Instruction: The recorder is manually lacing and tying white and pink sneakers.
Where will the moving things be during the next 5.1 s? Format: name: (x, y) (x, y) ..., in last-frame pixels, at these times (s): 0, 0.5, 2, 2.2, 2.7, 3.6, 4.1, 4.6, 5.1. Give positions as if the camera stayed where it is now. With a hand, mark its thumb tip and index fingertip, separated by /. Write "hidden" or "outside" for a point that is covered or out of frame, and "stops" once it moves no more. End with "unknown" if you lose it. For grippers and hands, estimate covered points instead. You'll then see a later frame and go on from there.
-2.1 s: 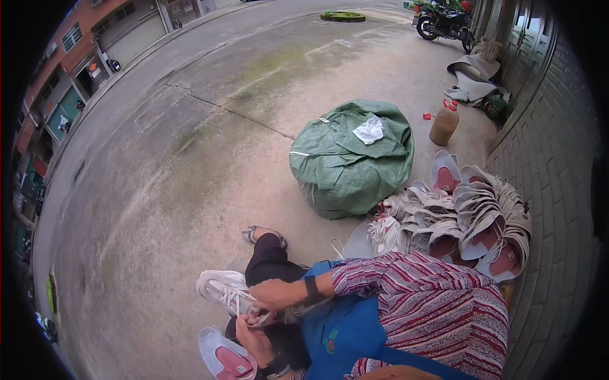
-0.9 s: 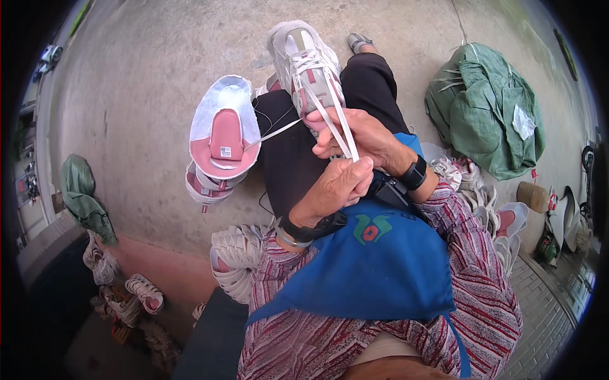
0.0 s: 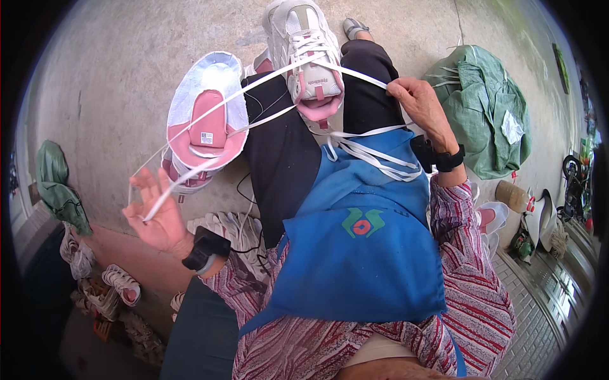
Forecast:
white flat shoelace: (309, 60) (307, 61) (302, 60) (304, 58) (309, 56) (298, 52) (308, 62) stops
left hand: (127, 209)/(134, 208) (148, 140)/(155, 132) (290, 56)/(281, 62) (285, 56)/(279, 58) (298, 50)/(288, 48) (289, 58)/(287, 49) (284, 82)/(276, 83) (299, 54)/(293, 43) (287, 59)/(280, 53)
right hand: (391, 87)/(386, 90) (329, 49)/(326, 42) (321, 60)/(313, 53) (334, 50)/(329, 45) (337, 49)/(333, 47) (308, 55)/(309, 47) (339, 74)/(343, 68) (344, 80)/(346, 74) (352, 89)/(359, 86)

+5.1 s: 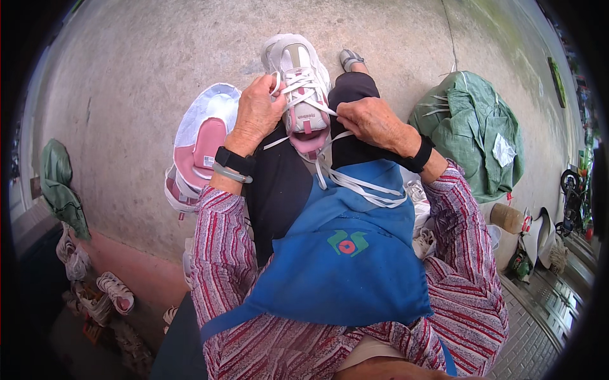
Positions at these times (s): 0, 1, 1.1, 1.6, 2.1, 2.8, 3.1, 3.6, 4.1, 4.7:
white and pink laced sneaker upper: (302, 93) (303, 92) (302, 87) (299, 94) (311, 83) (303, 93) (303, 91) (303, 92) (296, 94) (293, 92)
white flat shoelace: (304, 94) (306, 90) (305, 86) (304, 92) (312, 80) (304, 92) (309, 90) (303, 87) (293, 88) (290, 83)
left hand: (285, 92)/(279, 85) (79, 216)/(84, 211) (75, 223)/(78, 216) (259, 132)/(264, 132) (282, 98)/(282, 97) (280, 92)/(277, 97) (286, 90)/(278, 89) (297, 102)/(281, 92) (275, 106)/(272, 95) (280, 97)/(283, 89)
right hand: (343, 121)/(350, 119) (399, 84)/(399, 98) (392, 96)/(392, 100) (342, 162)/(344, 155) (397, 137)/(397, 134) (367, 142)/(363, 136) (350, 134)/(349, 130) (342, 111)/(343, 106) (324, 90)/(324, 86) (315, 88)/(318, 84)

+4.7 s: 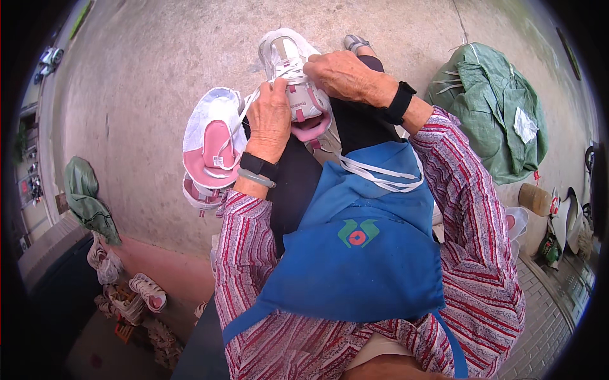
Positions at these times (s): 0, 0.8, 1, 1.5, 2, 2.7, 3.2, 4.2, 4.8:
white and pink laced sneaker upper: (296, 84) (303, 81) (299, 83) (292, 85) (311, 71) (304, 80) (303, 78) (297, 84) (296, 88)
white flat shoelace: (291, 75) (303, 74) (299, 76) (282, 81) (307, 69) (301, 76) (299, 71) (284, 85) (312, 100)
left hand: (283, 90)/(285, 82) (301, 89)/(299, 85) (297, 97)/(295, 94) (286, 101)/(284, 100) (300, 85)/(296, 85) (296, 92)/(294, 90) (293, 96)/(293, 95) (280, 96)/(271, 98) (437, 206)/(426, 203)
right hand: (318, 76)/(320, 73) (328, 87)/(329, 79) (327, 89)/(323, 77) (295, 94)/(302, 90) (318, 106)/(316, 88) (319, 82)/(314, 78) (319, 83)/(314, 78) (297, 85)/(301, 81) (330, 112)/(346, 113)

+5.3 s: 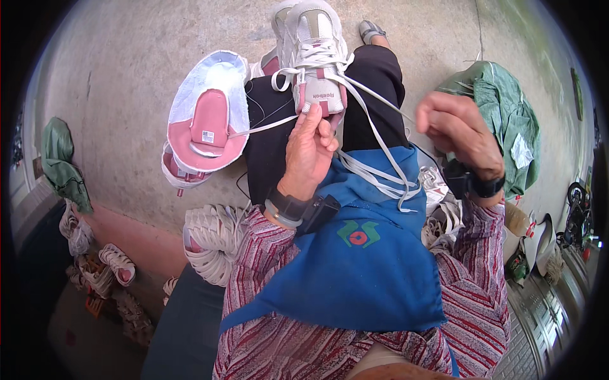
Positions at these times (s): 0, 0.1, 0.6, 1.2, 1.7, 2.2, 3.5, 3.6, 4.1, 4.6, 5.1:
white and pink laced sneaker upper: (318, 63) (321, 61) (321, 71) (325, 73) (321, 73) (322, 70) (326, 74) (324, 73) (323, 73) (324, 73) (320, 68)
white flat shoelace: (338, 77) (341, 75) (318, 60) (342, 72) (311, 66) (318, 61) (351, 75) (351, 77) (323, 63) (320, 60) (319, 57)
left hand: (306, 104)/(322, 108) (317, 100)/(333, 110) (307, 74)/(306, 61) (322, 115)/(320, 116) (321, 104)/(329, 95) (321, 113)/(327, 116) (320, 105)/(319, 99) (324, 119)/(327, 121) (311, 78)/(309, 66) (296, 77)/(295, 70) (305, 79)/(302, 75)
right hand: (432, 115)/(423, 130) (465, 100)/(456, 110) (331, 72)/(340, 68) (379, 100)/(380, 86) (332, 76)/(331, 67) (340, 99)/(337, 85) (420, 125)/(415, 111) (430, 86)/(423, 80) (343, 81)/(345, 72) (334, 75)/(334, 66) (337, 79)/(342, 77)

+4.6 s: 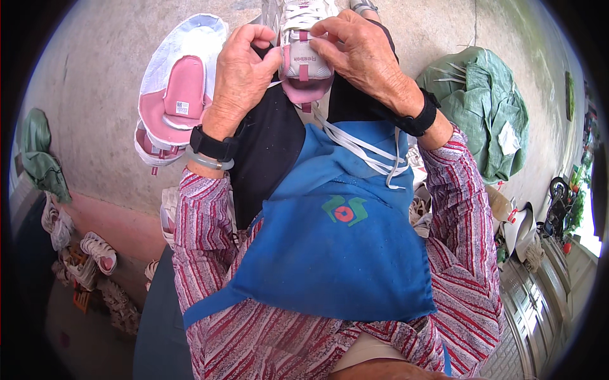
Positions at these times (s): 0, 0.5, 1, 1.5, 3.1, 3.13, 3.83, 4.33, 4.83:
white and pink laced sneaker upper: (306, 41) (302, 36) (299, 28) (302, 25) (305, 36) (306, 36) (308, 35) (314, 32) (305, 42)
white flat shoelace: (304, 27) (302, 24) (296, 24) (299, 20) (319, 38) (320, 39) (330, 41) (328, 57) (318, 55)
left hand: (275, 45)/(275, 38) (285, 47)/(282, 42) (276, 52)/(268, 51) (289, 41)/(287, 39) (306, 67)/(310, 52) (306, 68)/(311, 53) (296, 70)/(311, 63) (306, 81)/(333, 97) (302, 101)/(300, 80)
right hand: (318, 42)/(319, 34) (321, 47)/(326, 46) (295, 51)/(297, 44) (312, 42)/(319, 43) (351, 58)/(348, 53) (351, 58)/(348, 54) (355, 63)/(353, 77) (327, 252)/(335, 241) (331, 36)/(331, 28)

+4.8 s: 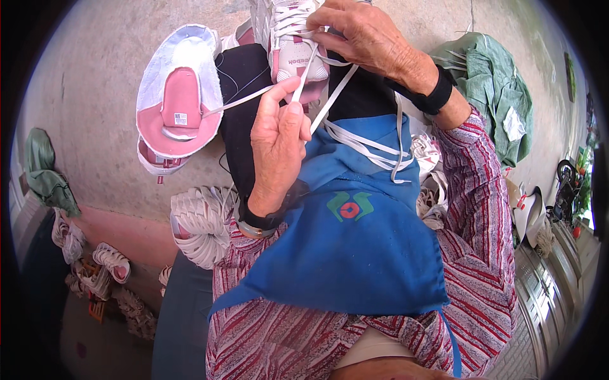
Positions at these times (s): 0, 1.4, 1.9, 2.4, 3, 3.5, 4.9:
white and pink laced sneaker upper: (297, 40) (298, 40) (307, 33) (289, 37) (303, 46) (305, 47) (303, 52)
white flat shoelace: (312, 52) (323, 91) (329, 42) (315, 41) (318, 57) (313, 50) (315, 49)
left hand: (299, 100)/(296, 79) (343, 184)/(346, 199) (288, 60)/(310, 53) (281, 59)/(287, 41) (305, 68)/(303, 49) (304, 66)/(307, 48) (294, 51)/(303, 42)
right hand: (323, 32)/(323, 24) (326, 72)/(313, 63) unknown

